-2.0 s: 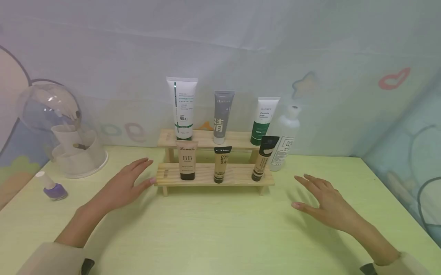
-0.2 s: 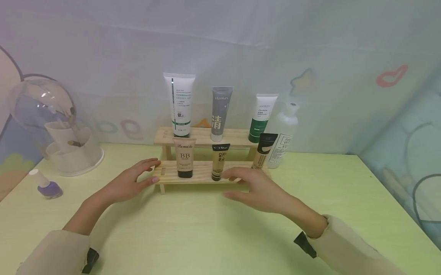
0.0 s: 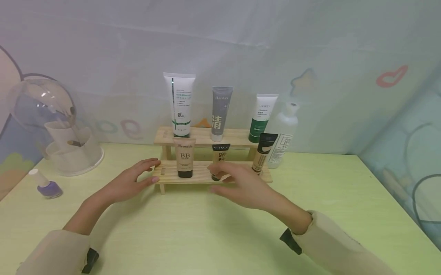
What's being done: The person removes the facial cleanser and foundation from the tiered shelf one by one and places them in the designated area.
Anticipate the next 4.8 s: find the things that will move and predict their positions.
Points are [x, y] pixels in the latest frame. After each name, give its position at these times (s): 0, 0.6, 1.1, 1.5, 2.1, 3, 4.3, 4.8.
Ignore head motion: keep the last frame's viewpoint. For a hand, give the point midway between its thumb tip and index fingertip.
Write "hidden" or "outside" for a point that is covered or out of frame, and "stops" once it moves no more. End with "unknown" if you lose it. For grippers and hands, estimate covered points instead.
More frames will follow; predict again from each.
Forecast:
beige BB cream tube with black cap: [185, 158] [185, 158] [185, 158] [184, 158] [184, 159] [196, 179] [285, 196] [304, 179]
right hand: [208, 177] [195, 165] [191, 160] [188, 156] [187, 158] [197, 175] [280, 186] [299, 169]

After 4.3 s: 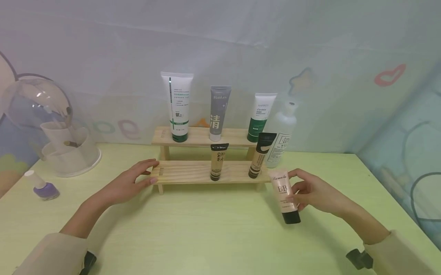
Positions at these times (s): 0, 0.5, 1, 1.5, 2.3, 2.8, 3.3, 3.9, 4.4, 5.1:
beige BB cream tube with black cap: [285, 196] [303, 179] [296, 175] [296, 174] [297, 176] stops
right hand: [279, 185] [298, 169] [292, 164] [291, 166] [293, 170] [296, 171] [289, 171] [266, 182] [257, 188] [242, 186]

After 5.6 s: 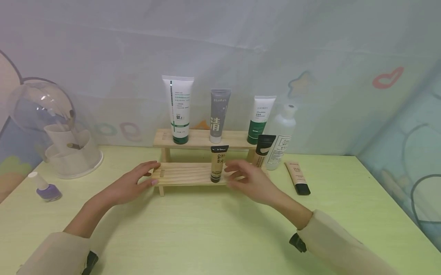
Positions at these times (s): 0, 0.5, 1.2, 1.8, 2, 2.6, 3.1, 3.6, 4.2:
short tan foundation tube with black ends: [218, 163] [218, 164] [219, 164] [226, 169] [230, 173] [249, 188] [278, 191] [304, 179] [316, 172]
right hand: [224, 172] [218, 166] [216, 165] [223, 169] [227, 171] [245, 185] [273, 189] [298, 179] [308, 171]

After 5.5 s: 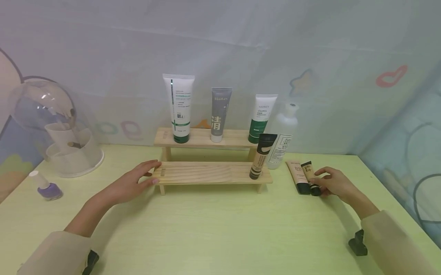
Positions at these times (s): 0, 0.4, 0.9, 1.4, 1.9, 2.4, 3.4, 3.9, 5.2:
slim black and beige foundation tube: [261, 156] [261, 156] [261, 156] [261, 156] [261, 156] [261, 156] [261, 156] [261, 156] [270, 157]
right hand: [304, 174] [305, 174] [307, 175] [310, 175] [303, 172] [282, 171] [258, 163] [255, 160] [264, 160]

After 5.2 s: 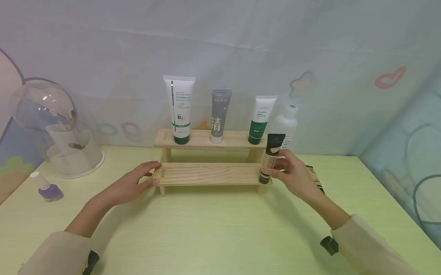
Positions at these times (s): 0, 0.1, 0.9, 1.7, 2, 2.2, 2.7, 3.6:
slim black and beige foundation tube: [270, 158] [272, 159] [305, 161] [330, 164] [332, 170] [329, 171] [327, 176] [324, 178]
right hand: [264, 161] [266, 162] [298, 164] [324, 163] [325, 168] [323, 169] [319, 172] [317, 174]

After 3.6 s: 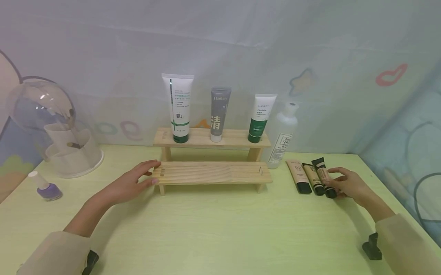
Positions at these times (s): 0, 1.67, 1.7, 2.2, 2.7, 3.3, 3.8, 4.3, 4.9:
right hand: [317, 173] [320, 168] [319, 168] [300, 166] [277, 165] [251, 166] [232, 166] [211, 155] [191, 135]

